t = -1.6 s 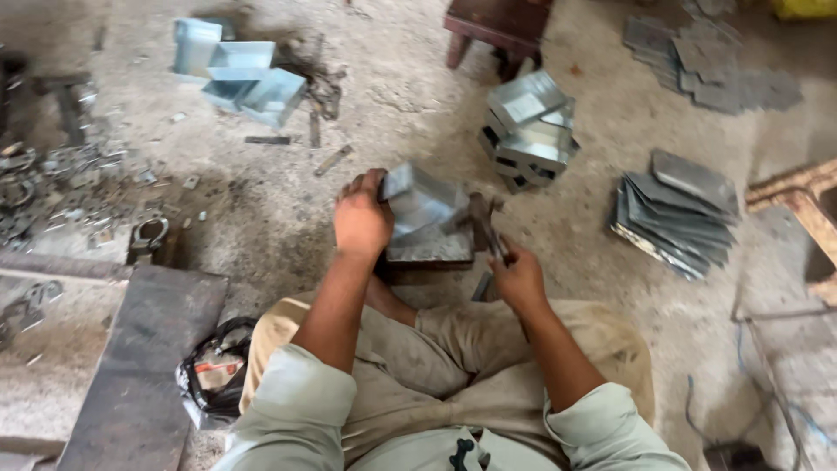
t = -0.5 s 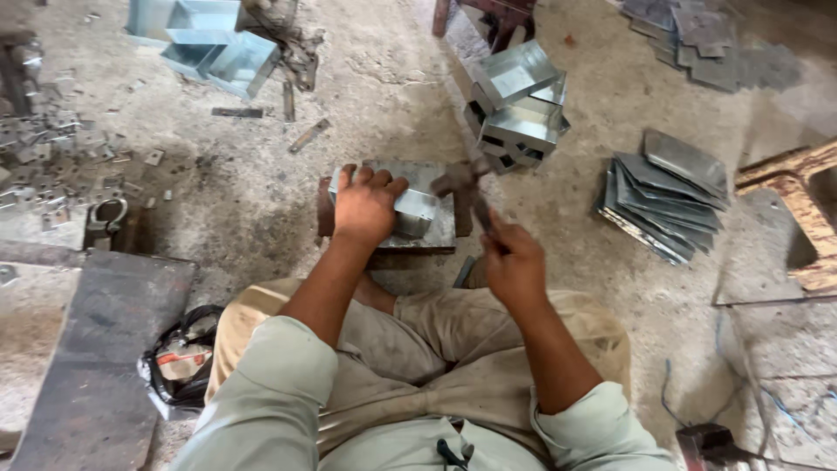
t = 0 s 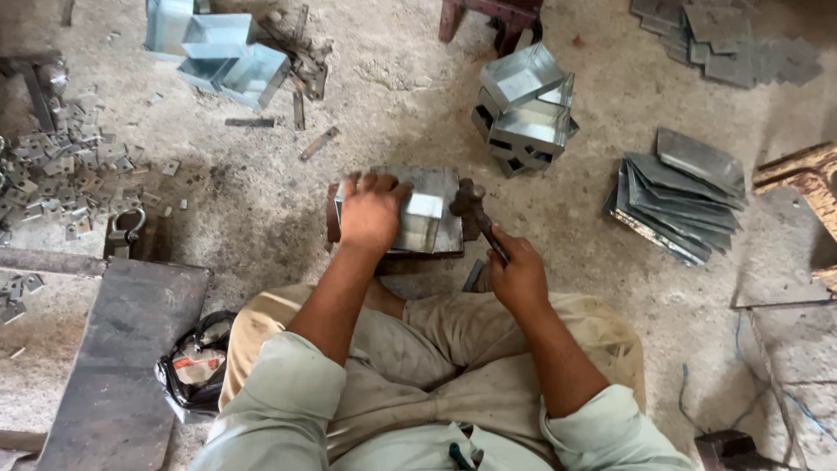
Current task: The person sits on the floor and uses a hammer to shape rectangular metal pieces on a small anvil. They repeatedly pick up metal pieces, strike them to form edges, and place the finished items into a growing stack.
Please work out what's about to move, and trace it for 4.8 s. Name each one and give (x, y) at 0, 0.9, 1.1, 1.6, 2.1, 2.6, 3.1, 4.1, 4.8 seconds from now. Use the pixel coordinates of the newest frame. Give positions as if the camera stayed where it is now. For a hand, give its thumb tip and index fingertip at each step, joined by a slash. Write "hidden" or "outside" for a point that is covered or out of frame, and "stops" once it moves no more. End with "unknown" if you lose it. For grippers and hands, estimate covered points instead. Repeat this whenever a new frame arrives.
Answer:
ball-peen hammer: (484, 225) (477, 206) (476, 218) (491, 217) (497, 224) (609, 227) (545, 223) (501, 230) (767, 234)
galvanized sheet-metal box: (394, 218) (391, 213) (391, 215) (394, 208) (396, 202) (393, 219) (379, 230) (385, 233) (396, 221)
left hand: (394, 198)/(408, 183) (416, 217)/(395, 181) (417, 215)/(393, 179) (417, 203)/(396, 174) (417, 200)/(395, 173) (409, 262)/(390, 186) (381, 225)/(368, 230) (364, 232)/(345, 180) (398, 212)/(409, 195)
right hand: (491, 250)/(494, 224) (484, 233)/(487, 208) (485, 242)/(486, 217) (499, 243)/(505, 224) (504, 254)/(514, 228) (583, 254)/(617, 231) (524, 242)/(543, 226) (499, 251)/(507, 232) (680, 253)/(722, 250)

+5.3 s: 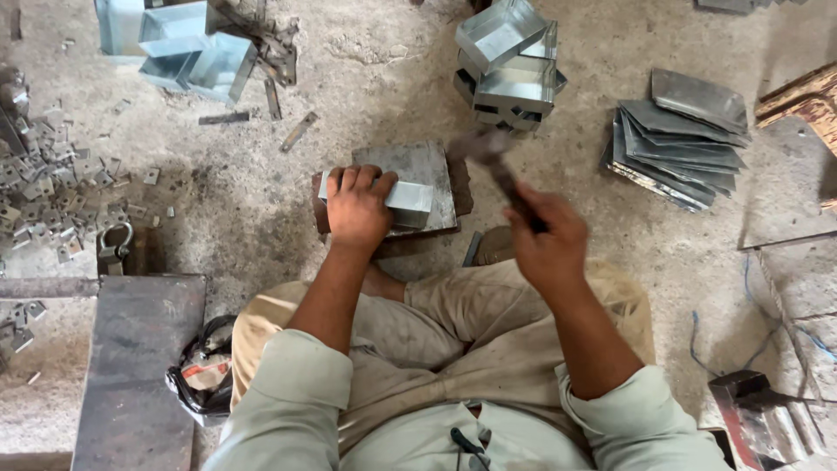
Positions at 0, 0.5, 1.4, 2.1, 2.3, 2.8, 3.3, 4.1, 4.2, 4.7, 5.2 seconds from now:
ball-peen hammer: (507, 183) (496, 184) (470, 215) (498, 201) (617, 192) (457, 205) (452, 219) (441, 236) stops
galvanized sheet-metal box: (379, 201) (375, 200) (382, 199) (374, 221) (373, 223) (379, 225) (379, 228) (220, 37) (244, 59) stops
galvanized sheet-metal box: (501, 33) (501, 33) (501, 33) (501, 33) (501, 33) (501, 33) (501, 33) (501, 33) (501, 33) (501, 33) (478, 48)
left hand: (381, 193)/(392, 173) (381, 199)/(391, 177) (404, 203)/(370, 160) (376, 213)/(361, 218) (375, 212)/(378, 228) (377, 222)/(366, 225) (387, 258)/(366, 188) (323, 174)/(307, 172) (320, 180)/(308, 177) (332, 174)/(323, 168) (336, 169)/(330, 162)
right hand: (510, 210)/(522, 189) (492, 213)/(499, 193) (484, 234)/(485, 211) (519, 219)/(529, 205) (578, 210)/(604, 200) (472, 225)/(478, 207) (459, 240)/(463, 216) (464, 222)/(472, 197) (470, 214)/(477, 190) (479, 127)/(490, 97) (487, 97)/(489, 76)

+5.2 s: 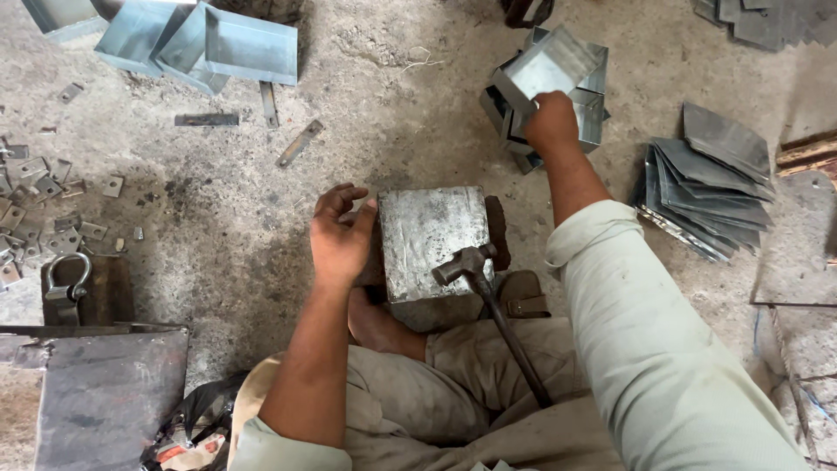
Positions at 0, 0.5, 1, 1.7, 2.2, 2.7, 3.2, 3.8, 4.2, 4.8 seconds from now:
ball-peen hammer: (489, 301) (489, 301) (495, 272) (580, 320) (551, 274) (542, 268) (726, 298) (504, 241) outside (518, 255)
galvanized sheet-metal box: (547, 72) (416, 214) (407, 280) (446, 310) (451, 304) (458, 306) (451, 265) (443, 265) (421, 283) (425, 294)
left hand: (369, 204)/(362, 194) (384, 208)/(394, 206) (364, 233)/(338, 215) (419, 246)/(432, 234) (421, 251)/(436, 235) (418, 254)/(434, 231) (401, 236)/(389, 212) (398, 223)/(392, 202) (402, 229)/(421, 213) (402, 224)/(408, 200)
right hand: (531, 116)/(536, 93) (503, 232)/(492, 211) (495, 301)/(495, 272) (579, 353)/(576, 334) (552, 295)/(564, 263) (541, 290)/(549, 263) (653, 316)/(692, 292) (504, 265)/(518, 225) (773, 329)/(807, 296) (517, 274)/(525, 248)

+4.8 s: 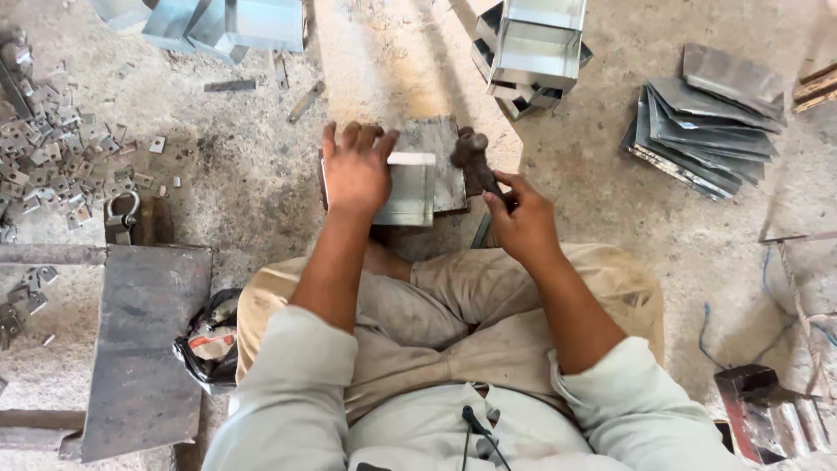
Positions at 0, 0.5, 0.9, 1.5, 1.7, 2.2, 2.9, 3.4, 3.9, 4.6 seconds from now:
ball-peen hammer: (487, 179) (484, 183) (597, 155) (506, 187) (506, 184) (584, 142) (451, 188) (507, 185) (516, 184) (599, 165)
galvanized sheet-metal box: (382, 186) (390, 177) (413, 151) (420, 143) (422, 148) (374, 204) (377, 209) (399, 187) stops
left hand: (386, 159)/(391, 138) (411, 225)/(395, 134) (441, 200)/(375, 114) (444, 197)/(381, 112) (444, 199)/(383, 109) (383, 185)/(383, 207) (385, 190)/(383, 204) (412, 219)/(378, 140) (404, 212)/(399, 157) (396, 181)/(405, 169)
right hand: (487, 197)/(495, 175) (484, 199)/(492, 177) (581, 194)/(611, 154) (502, 215)/(512, 185) (508, 210)/(519, 180) (554, 186)/(581, 167) (450, 206)/(454, 181) (506, 203)/(511, 183) (513, 196)/(518, 182) (586, 201)/(616, 175)

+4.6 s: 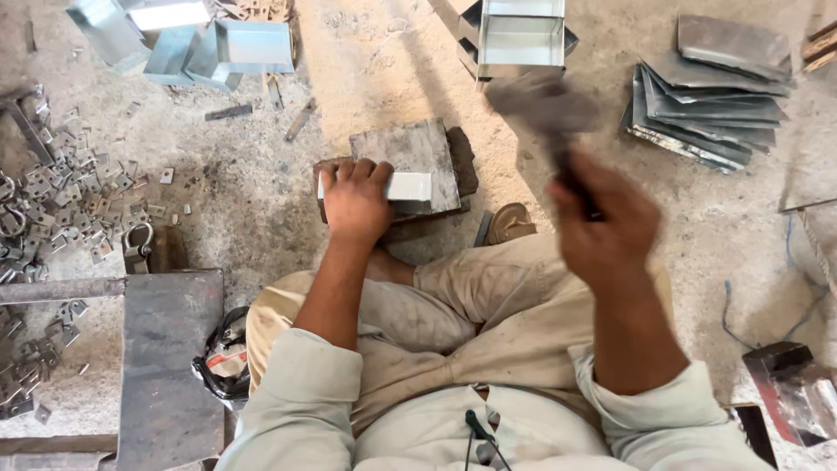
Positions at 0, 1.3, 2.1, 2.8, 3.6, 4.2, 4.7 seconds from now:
ball-peen hammer: (562, 150) (416, 133) (406, 142) (401, 157) (412, 175) (659, 126) (485, 178)
galvanized sheet-metal box: (379, 191) (437, 161) (435, 159) (440, 151) (437, 153) (384, 180) (382, 198)
left hand: (378, 184)/(386, 171) (407, 171)/(394, 155) (409, 169)/(395, 150) (405, 163)/(392, 143) (403, 166)/(389, 146) (382, 169)/(394, 159) (371, 179)/(386, 162)
right hand: (555, 187)/(579, 159) (439, 175)/(427, 140) (418, 174)/(411, 140) (427, 186)/(415, 157) (433, 201)/(426, 172) (595, 184)/(624, 160) (488, 199)/(495, 175)

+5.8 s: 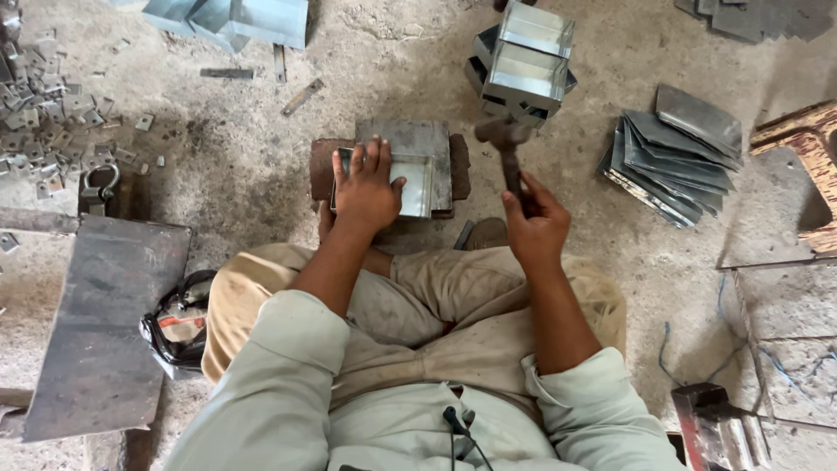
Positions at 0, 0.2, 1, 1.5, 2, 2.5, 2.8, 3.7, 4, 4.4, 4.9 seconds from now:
ball-peen hammer: (511, 170) (524, 168) (690, 190) (506, 192) (530, 172) (495, 181) (509, 193) (499, 195) (496, 201) (478, 211) (468, 210)
galvanized sheet-metal box: (385, 183) (383, 179) (425, 151) (425, 139) (427, 138) (429, 141) (408, 167) (401, 165) (397, 159) (410, 182) outside
left hand: (402, 180)/(382, 142) (402, 170)/(375, 136) (436, 206)/(388, 115) (441, 194)/(386, 111) (441, 193)/(386, 110) (440, 195)/(391, 111) (418, 206)/(387, 128) (407, 209)/(381, 133) (402, 204)/(377, 126) (406, 231)/(397, 164) (257, 54)/(199, 2)
right hand: (505, 194)/(520, 172) (516, 197)/(531, 174) (667, 223)/(679, 211) (514, 226)/(525, 202) (521, 210)/(538, 186) (497, 215)/(509, 192) (508, 216)/(521, 195) (497, 209)/(499, 198) (492, 211)/(497, 203) (474, 211)/(479, 192) (468, 219)/(485, 186)

